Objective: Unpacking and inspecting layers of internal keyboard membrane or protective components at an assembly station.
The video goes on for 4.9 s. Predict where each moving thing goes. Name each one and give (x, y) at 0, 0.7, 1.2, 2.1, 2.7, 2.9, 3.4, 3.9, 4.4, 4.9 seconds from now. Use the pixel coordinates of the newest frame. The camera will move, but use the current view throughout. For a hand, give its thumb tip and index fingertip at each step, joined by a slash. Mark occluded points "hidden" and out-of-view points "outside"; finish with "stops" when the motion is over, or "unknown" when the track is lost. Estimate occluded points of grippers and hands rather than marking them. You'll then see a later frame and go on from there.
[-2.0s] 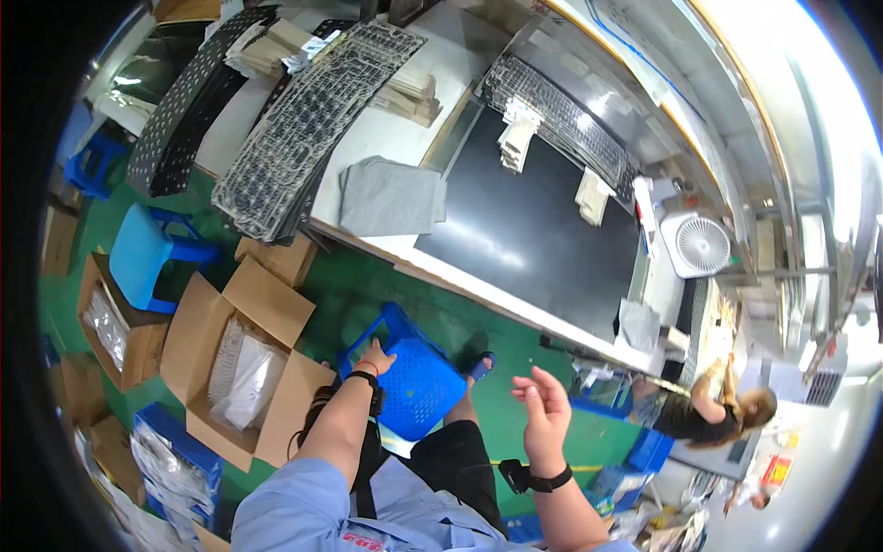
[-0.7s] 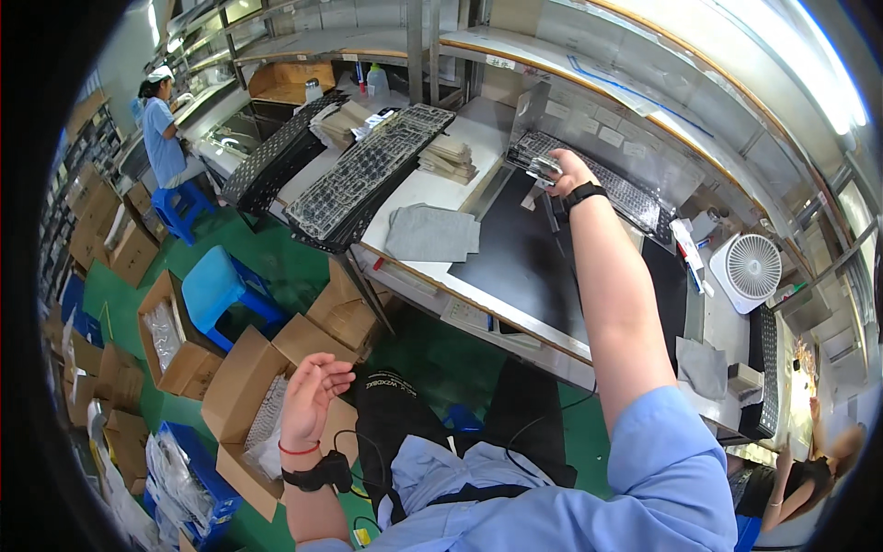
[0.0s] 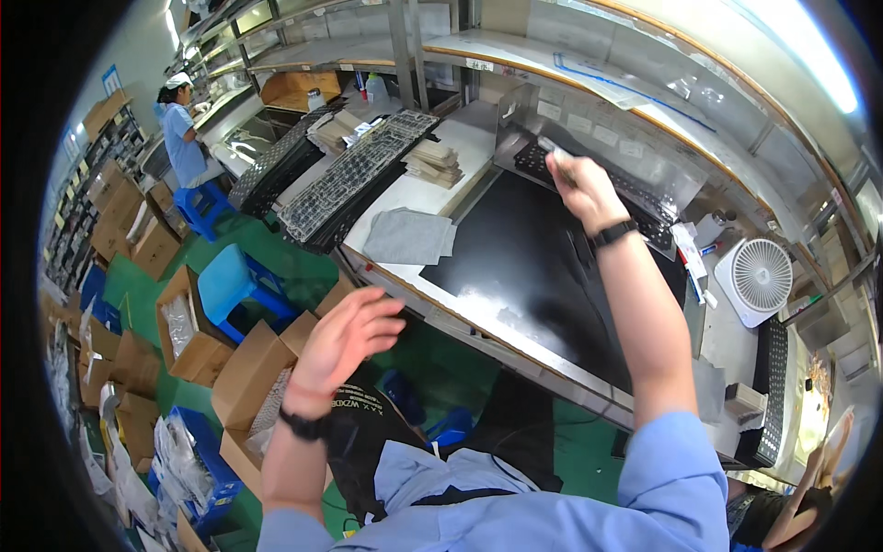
stack of clear keyboard circuit membranes: (607, 172) (522, 277) (354, 144) (358, 160) stops
stack of black white-dotted keyboard sheets: (628, 200) (628, 200) (628, 200) (591, 184) (589, 190) (588, 192) (581, 244) (574, 306) (571, 319) (596, 310)
left hand: (356, 302)/(379, 293) (456, 277)/(466, 271) (278, 191)/(283, 187) (297, 244)/(288, 222) (311, 306)/(311, 286) (316, 312)/(316, 293) (450, 353)/(462, 345) (577, 393)/(586, 403) (545, 363)/(579, 363) (517, 208)/(534, 201)
right hand: (559, 162)/(556, 154) (512, 351)/(516, 326) (605, 283)/(588, 271) (598, 229)/(630, 235) (599, 234)/(642, 237) (600, 242)/(645, 236) (611, 312)/(624, 314) (602, 430)/(655, 360) (616, 404)/(626, 393) (658, 362)/(674, 342)

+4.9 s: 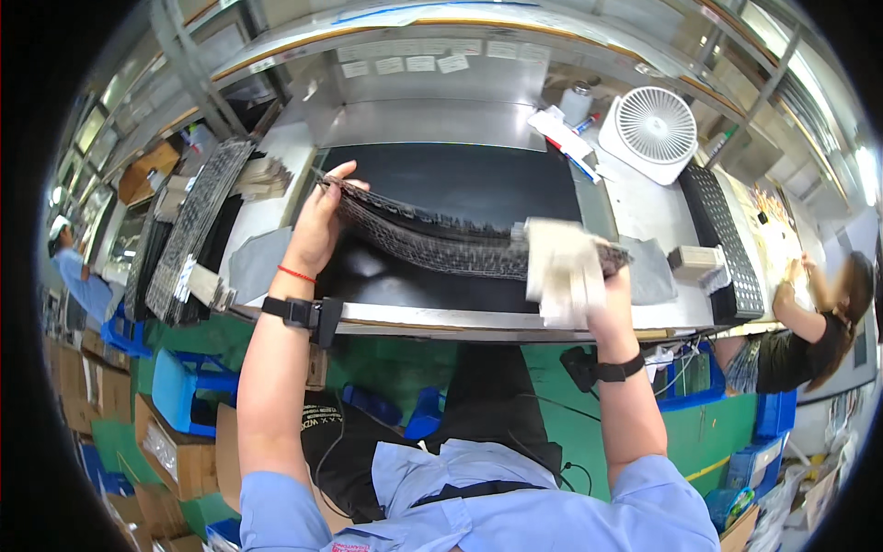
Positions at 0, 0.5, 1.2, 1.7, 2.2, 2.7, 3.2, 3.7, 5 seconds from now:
stack of black white-dotted keyboard sheets: (455, 246) (461, 251) (444, 295) (383, 314) (344, 360) (358, 339) (745, 190) (733, 225) (727, 230)
left hand: (332, 184)/(354, 167) (328, 186)/(342, 191) (295, 193)/(310, 225) (241, 415)/(257, 317) (203, 514)/(195, 405) (153, 455)/(161, 364) (406, 245)/(409, 148) (377, 241)/(390, 205) (352, 287)/(358, 261)
right hand: (564, 267)/(574, 237) (602, 245)/(594, 236) (556, 387)/(553, 349) (520, 392)/(505, 282) (500, 410)/(460, 299) (507, 393)/(499, 319) (733, 329)/(772, 321) (739, 277)/(754, 278) (726, 295)/(757, 268)

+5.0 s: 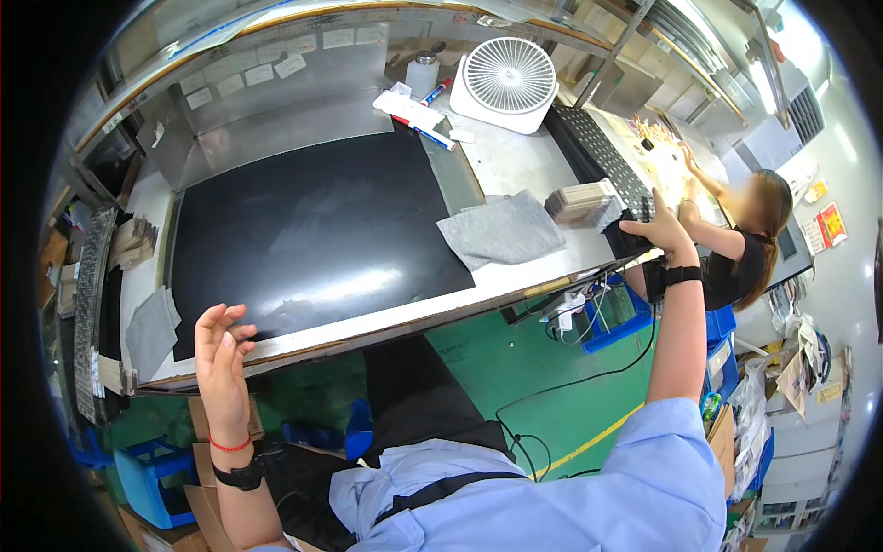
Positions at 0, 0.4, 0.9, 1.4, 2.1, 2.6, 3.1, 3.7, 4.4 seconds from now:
large open cardboard box: (204, 547) (204, 547) (204, 547) (204, 547) (265, 544) (261, 544) stops
labeled plastic bag of silver sheets: hidden hidden hidden outside outside outside (272, 546) outside (169, 539)
left hand: (226, 333)/(225, 304) (181, 406)/(181, 380) (182, 442)/(181, 419) (202, 520)/(197, 504) (294, 529)/(294, 530) (301, 500)/(312, 506) (311, 507)/(293, 509) (282, 527)/(279, 528) outside
right hand: (622, 227)/(651, 192) (677, 225)/(669, 213) (675, 236)/(665, 224) (655, 245)/(667, 229) (224, 446)/(214, 433) (208, 442)/(205, 433) (212, 443)/(213, 431) (207, 447)/(207, 435) (205, 450)/(187, 414)

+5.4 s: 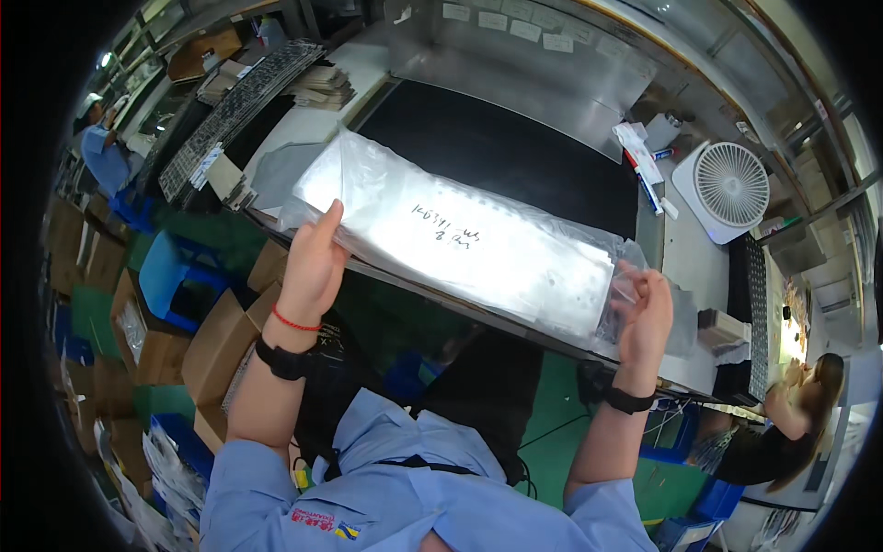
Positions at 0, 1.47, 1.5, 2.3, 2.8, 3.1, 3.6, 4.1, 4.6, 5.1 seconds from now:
labeled plastic bag of silver sheets: (462, 241) (513, 270) (516, 272) (618, 295) (625, 290) (610, 285) (587, 279) (535, 265) (516, 264) (522, 270)
left hand: (335, 201)/(355, 196) (376, 238)/(393, 216) (375, 232)/(391, 210) (590, 287)/(586, 281) (597, 304)/(589, 284) (591, 301)/(574, 299) (575, 280)/(577, 262) (567, 249)/(550, 270) (566, 260)/(559, 273) (587, 270)/(574, 285)
right hand: (649, 274)/(643, 272) (622, 326)/(619, 332) (618, 330)/(615, 335) (629, 330)/(618, 330) (622, 315)/(605, 296) (629, 317)/(606, 298) (605, 284)/(612, 274) (601, 269)/(601, 259) (586, 269)/(591, 262) (592, 267)/(587, 262)

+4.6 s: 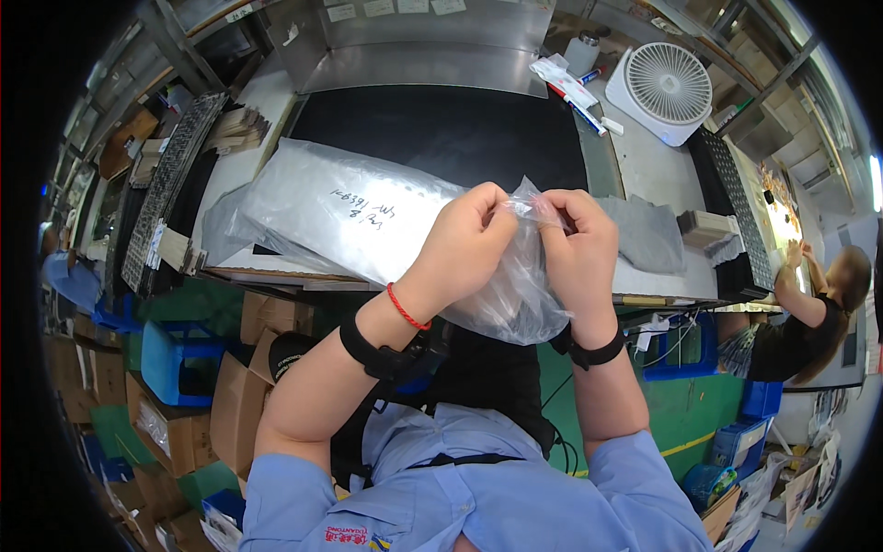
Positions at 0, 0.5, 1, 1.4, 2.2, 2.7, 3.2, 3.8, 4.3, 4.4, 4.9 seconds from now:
left hand: (511, 209)/(510, 225) (536, 212)/(529, 231) (531, 209)/(512, 227) (524, 196)/(506, 220) (509, 203)/(506, 224) (510, 212)/(510, 223) (545, 253)/(534, 256) (549, 272)/(551, 262) (545, 271)/(532, 252) (546, 263)/(529, 256) (504, 214)/(504, 211)
right hand: (536, 211)/(540, 203) (542, 207)/(536, 204) (539, 205)/(541, 207) (543, 210)/(544, 219) (544, 207)/(544, 218) (547, 210)/(540, 224) (532, 225)/(524, 219) (546, 227)/(534, 211) (565, 218)/(553, 216) (559, 218)/(549, 214) (529, 225)/(529, 215)

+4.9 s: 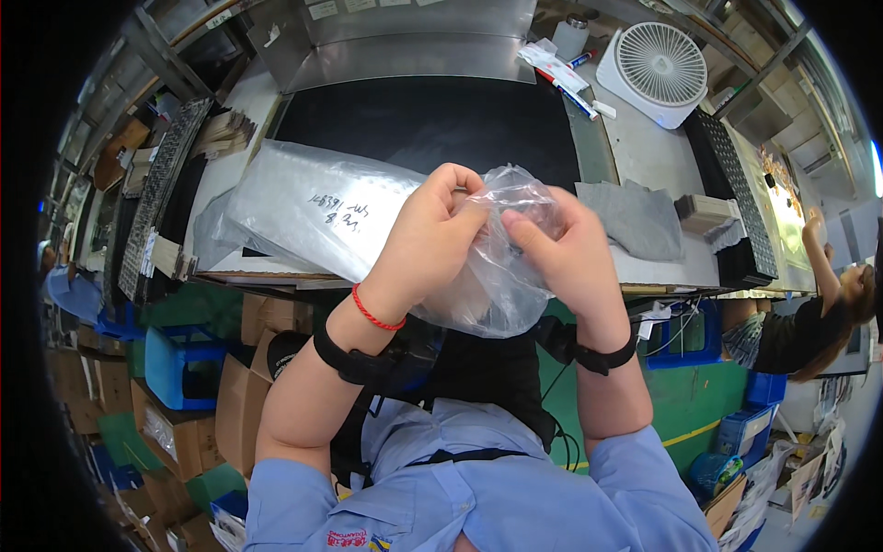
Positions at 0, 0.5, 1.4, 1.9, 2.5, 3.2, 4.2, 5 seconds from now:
labeled plastic bag of silver sheets: (379, 225) (375, 225) (351, 218) (339, 220) (338, 221) (360, 230) (346, 220) (341, 219)
left hand: (488, 204)/(488, 201) (469, 193)/(473, 187) (434, 164)/(452, 190) (420, 155)/(442, 184) (428, 153)/(445, 187) (443, 173)/(474, 188) (441, 165)/(460, 181) (441, 160)/(437, 196)
right hand: (513, 215)/(515, 204) (521, 204)/(514, 217) (494, 158)/(477, 161) (517, 151)/(474, 147) (460, 190)/(449, 177) (463, 193)/(465, 196) (472, 170)/(466, 143) (474, 221)/(469, 202)

